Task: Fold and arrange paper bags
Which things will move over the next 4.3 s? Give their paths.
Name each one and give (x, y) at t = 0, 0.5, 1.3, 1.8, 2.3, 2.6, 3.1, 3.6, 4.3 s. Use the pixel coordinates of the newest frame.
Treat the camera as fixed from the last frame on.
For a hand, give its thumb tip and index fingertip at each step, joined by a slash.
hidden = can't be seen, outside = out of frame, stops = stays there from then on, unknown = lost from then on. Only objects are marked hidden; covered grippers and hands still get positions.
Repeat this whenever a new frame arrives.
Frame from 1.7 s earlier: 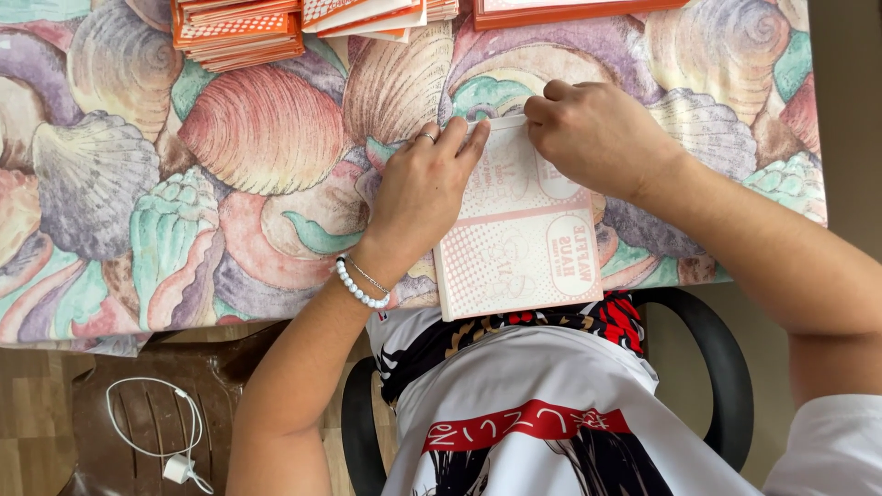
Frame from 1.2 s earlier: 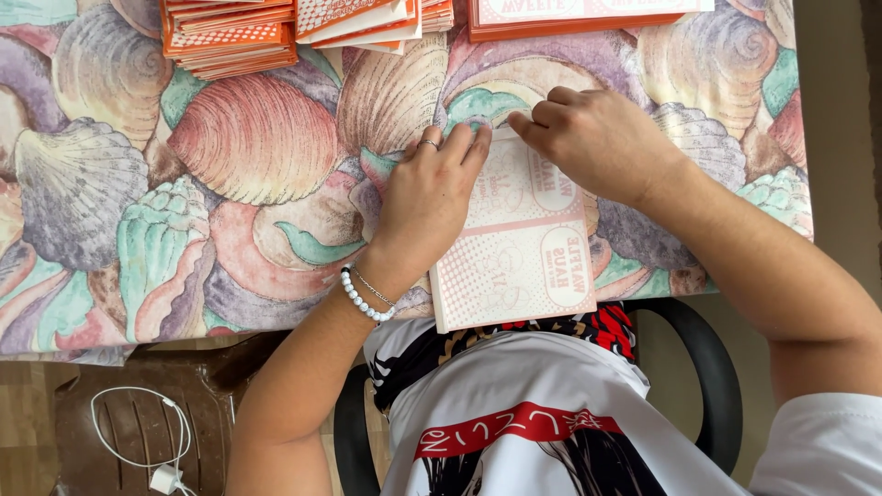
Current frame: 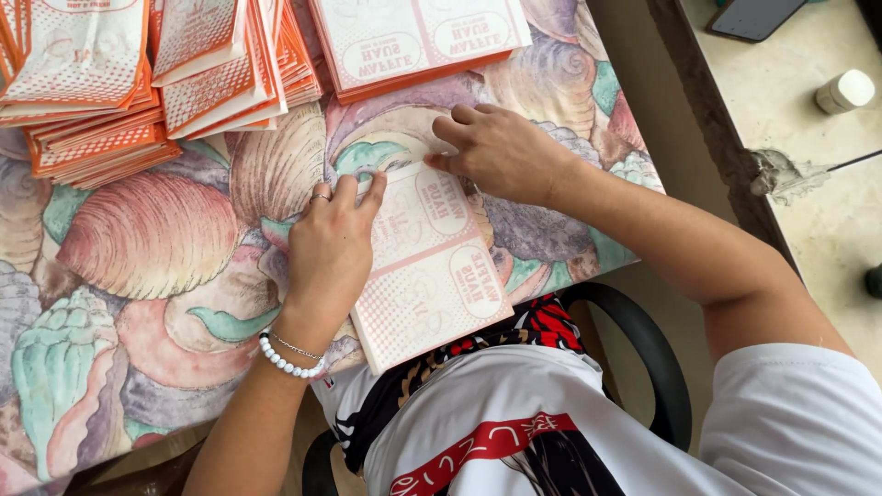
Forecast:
orange and white Waffle Haus paper bag: (420, 259) (433, 246) (457, 212) (474, 246) (436, 203) (431, 204) (426, 203) (430, 204) (434, 205)
left hand: (355, 216)/(379, 180) (383, 200)/(384, 172) (358, 260)/(353, 223) (370, 242)/(364, 232) (377, 263)/(378, 250) (385, 271)/(382, 255) (384, 267)/(385, 259) (394, 268)/(384, 228) (363, 201)/(359, 194)
right hand: (444, 160)/(438, 156) (494, 153)/(471, 142) (476, 188)/(496, 160) (505, 191)/(507, 162) (465, 158)/(452, 159) (526, 171)/(477, 140) (441, 246)/(439, 245) (463, 283)/(443, 247) (456, 258)/(455, 252)

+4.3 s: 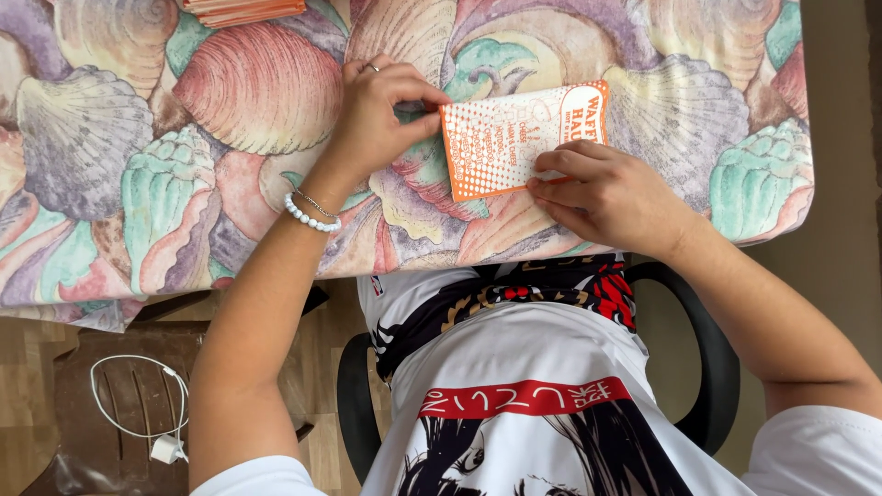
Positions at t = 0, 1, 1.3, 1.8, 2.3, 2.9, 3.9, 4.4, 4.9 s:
orange and white Waffle Haus paper bag: (525, 139) (535, 147) (535, 150) (526, 151) (521, 154) (525, 152) (519, 146) outside outside
left hand: (449, 120)/(447, 111) (453, 165)/(455, 115) (466, 191)/(478, 134) (470, 204)/(470, 133) (462, 207)/(465, 138) (461, 209)/(467, 141) (463, 149)/(459, 110) outside (542, 9)/outside
right hand: (535, 201)/(534, 194) (538, 207)/(534, 198) (547, 197)/(541, 193) (504, 169)/(487, 119) (582, 154)/(587, 101) (598, 193)/(570, 193) outside outside outside

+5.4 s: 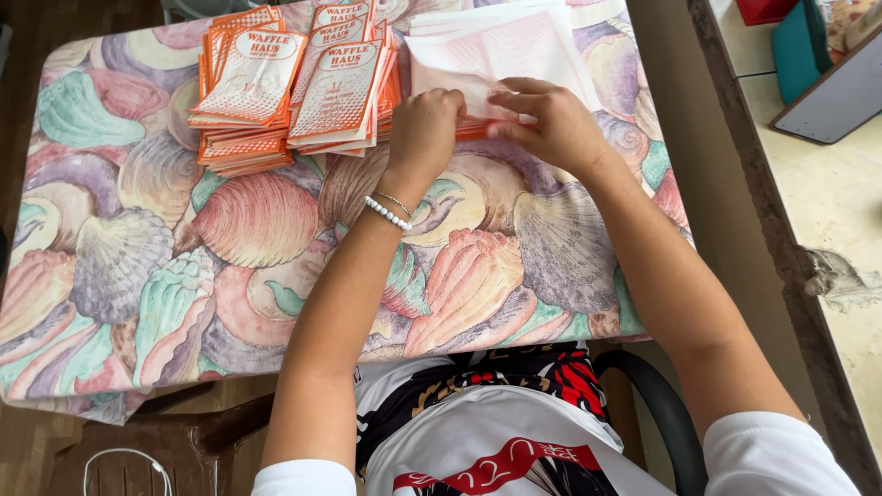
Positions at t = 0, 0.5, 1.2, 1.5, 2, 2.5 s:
bunch of unfolded printed paper bag sheets: (496, 62) (500, 75) (500, 84) (492, 83) (491, 210) (468, 201)
left hand: (449, 107)/(460, 118) (473, 115)/(467, 109) (471, 119)/(464, 116) (472, 121)/(462, 121) (453, 184)/(443, 182) (398, 213)/(379, 202)
right hand: (496, 120)/(493, 104) (514, 107)/(509, 101) (503, 127)/(502, 126) (511, 111)/(510, 110) (494, 288)/(499, 279) (519, 201)/(554, 124)

